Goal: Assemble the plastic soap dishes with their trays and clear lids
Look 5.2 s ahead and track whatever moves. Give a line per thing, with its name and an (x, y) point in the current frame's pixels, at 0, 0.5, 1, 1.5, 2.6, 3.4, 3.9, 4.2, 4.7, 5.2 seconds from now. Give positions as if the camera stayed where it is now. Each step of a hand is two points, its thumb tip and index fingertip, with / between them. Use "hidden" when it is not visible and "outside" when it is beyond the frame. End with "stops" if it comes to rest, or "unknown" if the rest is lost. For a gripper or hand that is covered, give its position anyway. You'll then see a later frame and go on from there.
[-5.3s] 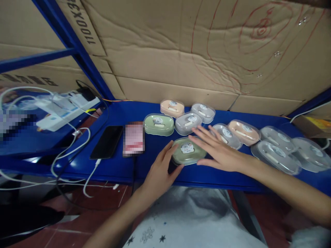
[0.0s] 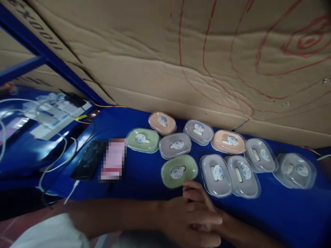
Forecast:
clear lid with sticker: (179, 170) (183, 174) (180, 167) (155, 205) stops
green soap tray: (179, 172) (179, 172) (179, 172) (178, 178) (167, 204) stops
clear lid with sticker: (216, 174) (213, 170) (213, 167) (207, 153) stops
clear lid with sticker: (143, 139) (143, 139) (143, 139) (143, 139) (142, 139) (137, 123) (137, 123) (141, 127) (141, 148) (141, 148)
green soap tray: (143, 141) (143, 141) (143, 141) (143, 141) (143, 141) (144, 142) (136, 176) stops
clear lid with sticker: (175, 145) (175, 145) (175, 145) (175, 145) (171, 144) (173, 141) (175, 139) (172, 145) (181, 147) (181, 147)
gray soap tray: (175, 147) (175, 147) (175, 147) (175, 147) (175, 147) (175, 148) (177, 168) stops
left hand: (208, 246)/(211, 236) (179, 191)/(182, 169) (181, 191)/(185, 185) (181, 199)/(188, 192) (145, 147)/(149, 132) (149, 152)/(153, 145) (140, 135)/(147, 128) (141, 125)/(147, 118) (153, 135)/(159, 135) (159, 127)/(162, 120)

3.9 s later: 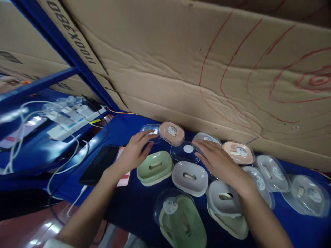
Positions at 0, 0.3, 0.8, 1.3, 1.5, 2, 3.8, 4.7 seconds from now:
clear lid with sticker: (150, 132) (154, 137) (161, 158) stops
cream soap dish base: (156, 180) (156, 180) hidden hidden hidden hidden (151, 186) (159, 183)
clear lid with sticker: (186, 151) (184, 157) (192, 172) stops
clear lid with sticker: (172, 132) (172, 132) (172, 132) (172, 132) (161, 128) (155, 128) stops
pink soap tray: (172, 134) (172, 134) (172, 134) (172, 134) (172, 134) (178, 138) (178, 133) (178, 133)
gray soap tray: (208, 142) (208, 142) (208, 142) (208, 142) (208, 142) (206, 145) (190, 147) (190, 147)
clear lid with sticker: (238, 152) (238, 152) (238, 152) (238, 152) (238, 152) (238, 152) (235, 148) (232, 140)
pink soap tray: (238, 154) (238, 154) (238, 154) (238, 154) (238, 154) (238, 154) (233, 154) (226, 154)
left hand: (153, 144)/(159, 138) (153, 134)/(158, 127) (167, 146)/(171, 146) (169, 137)/(172, 130) (166, 135)/(169, 134) (172, 147)/(179, 144) (143, 229)/(166, 200) (169, 191)/(176, 186)
right hand: (197, 154)/(190, 144) (193, 160)/(186, 149) (194, 152)/(186, 149) (200, 147)/(197, 136) (207, 148)/(204, 136) (209, 156)/(199, 147) (229, 167)/(222, 155) (224, 162)/(218, 153)

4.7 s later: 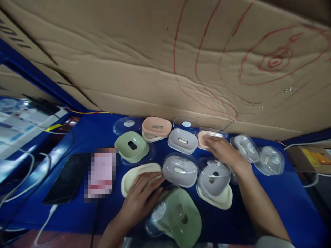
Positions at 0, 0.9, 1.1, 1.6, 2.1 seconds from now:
clear lid with sticker: (161, 210) (161, 210) (161, 210) (168, 211) (175, 201)
pink soap tray: (209, 140) (190, 141) stops
clear lid with sticker: hidden (242, 173) (248, 171) (198, 144) (198, 144)
left hand: (158, 186)/(165, 179) (157, 184)/(166, 182) (159, 182)/(168, 181) (162, 195)/(170, 189) (171, 211)/(183, 195)
right hand: (208, 147)/(202, 140) (239, 191)/(251, 174) (247, 186)/(255, 169) (231, 166)/(232, 155) (238, 178)/(236, 171)

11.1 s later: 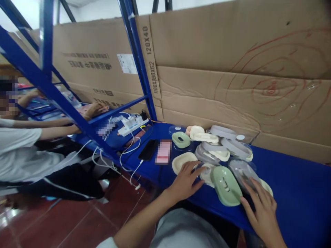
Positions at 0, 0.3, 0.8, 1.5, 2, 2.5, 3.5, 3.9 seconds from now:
clear lid with sticker: (205, 173) (205, 173) (205, 173) (205, 173) (219, 172) (222, 175) (278, 170) (278, 170)
green soap tray: (226, 185) (223, 183) (222, 181) (225, 176) (221, 177) (219, 179) (219, 179) (217, 176)
left hand: (202, 180)/(205, 168) (194, 182)/(196, 171) (194, 182)/(197, 173) (205, 194)/(202, 172) (207, 179)/(213, 172) (211, 194)/(214, 174) (206, 194)/(209, 186) (203, 191)/(204, 173)
right hand: (242, 198)/(241, 182) (221, 194)/(221, 179) (220, 196)/(219, 180) (222, 192)/(220, 177) (225, 192)/(229, 178) (230, 189)/(231, 178) (286, 195)/(287, 194) (219, 193)/(215, 180)

